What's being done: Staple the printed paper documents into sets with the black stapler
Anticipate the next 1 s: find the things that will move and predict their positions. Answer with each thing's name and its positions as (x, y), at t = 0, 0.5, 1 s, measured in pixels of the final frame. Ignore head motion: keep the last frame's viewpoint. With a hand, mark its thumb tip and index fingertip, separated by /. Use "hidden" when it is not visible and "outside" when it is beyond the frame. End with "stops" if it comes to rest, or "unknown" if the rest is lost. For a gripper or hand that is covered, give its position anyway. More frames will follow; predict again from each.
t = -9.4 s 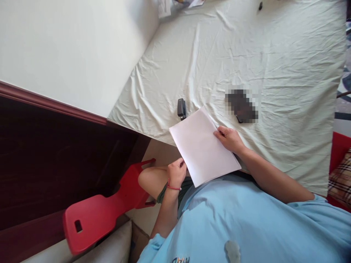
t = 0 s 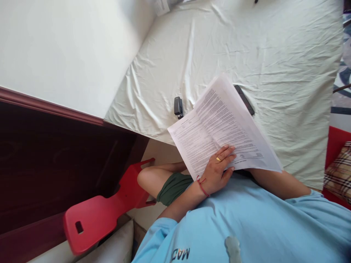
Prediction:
stack of printed white papers: (217, 134) (217, 133) (201, 142)
left hand: (234, 168)/(239, 157) (209, 155)/(213, 152) (187, 159)/(184, 161)

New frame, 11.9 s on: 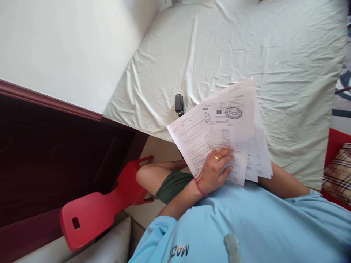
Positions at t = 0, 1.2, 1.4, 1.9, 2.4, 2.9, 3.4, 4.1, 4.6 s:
stack of printed white papers: (217, 135) (204, 142) (201, 145) (202, 144) (203, 143) (202, 141) (202, 145) (203, 148) (206, 145)
left hand: (232, 167)/(236, 159) (177, 149)/(187, 149) (171, 149)/(183, 147) (177, 148)/(180, 147) (182, 148)/(184, 150) (188, 146)/(192, 145) (186, 150)/(192, 149) (181, 143)/(187, 142) (180, 132)/(186, 133)

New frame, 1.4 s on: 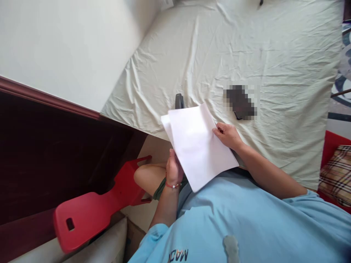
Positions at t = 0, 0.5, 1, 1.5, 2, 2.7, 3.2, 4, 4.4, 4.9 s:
stack of printed white papers: (201, 145) (202, 144) (202, 143) (201, 141) (201, 145) (203, 148) (206, 145) (205, 148) (207, 149) (205, 146)
left hand: (171, 148)/(183, 147) (176, 148)/(180, 146) (181, 148)/(184, 150) (187, 146)/(191, 145) (186, 150)/(191, 149) (180, 142)/(186, 142) (180, 132)/(186, 133) (184, 134)/(188, 134) (186, 133)/(190, 135) (183, 134)/(185, 137)
right hand: (214, 129)/(222, 133) (213, 129)/(220, 133) (212, 129)/(219, 134) (214, 127)/(220, 133) (219, 124)/(219, 120) (188, 114)/(193, 119) (188, 115)/(186, 117) (181, 119)/(182, 123) (186, 117)/(188, 121) (189, 113)/(189, 117)

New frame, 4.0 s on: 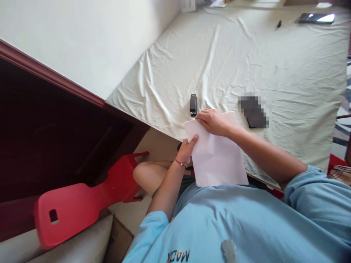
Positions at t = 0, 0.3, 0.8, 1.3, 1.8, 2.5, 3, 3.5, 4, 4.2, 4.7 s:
stack of printed white papers: (217, 151) (219, 152) (215, 149) (213, 141) (215, 143) (217, 147) (219, 148) (219, 148) (219, 147) (217, 147) (217, 140)
left hand: (199, 134)/(200, 135) (201, 134)/(202, 137) (195, 134)/(195, 138) (195, 134)/(194, 138) (193, 132)/(193, 134) (196, 117)/(197, 119) (196, 116)/(197, 118) (195, 112)/(197, 117) unknown
right hand: (198, 119)/(197, 123) (201, 118)/(201, 122) (202, 115)/(200, 119) (201, 110)/(199, 113) (200, 110)/(199, 116) (198, 113)/(197, 117) (196, 114)/(197, 119) (195, 114)/(196, 117) (199, 111)/(199, 116) (201, 112)/(201, 117) (201, 108)/(201, 112)

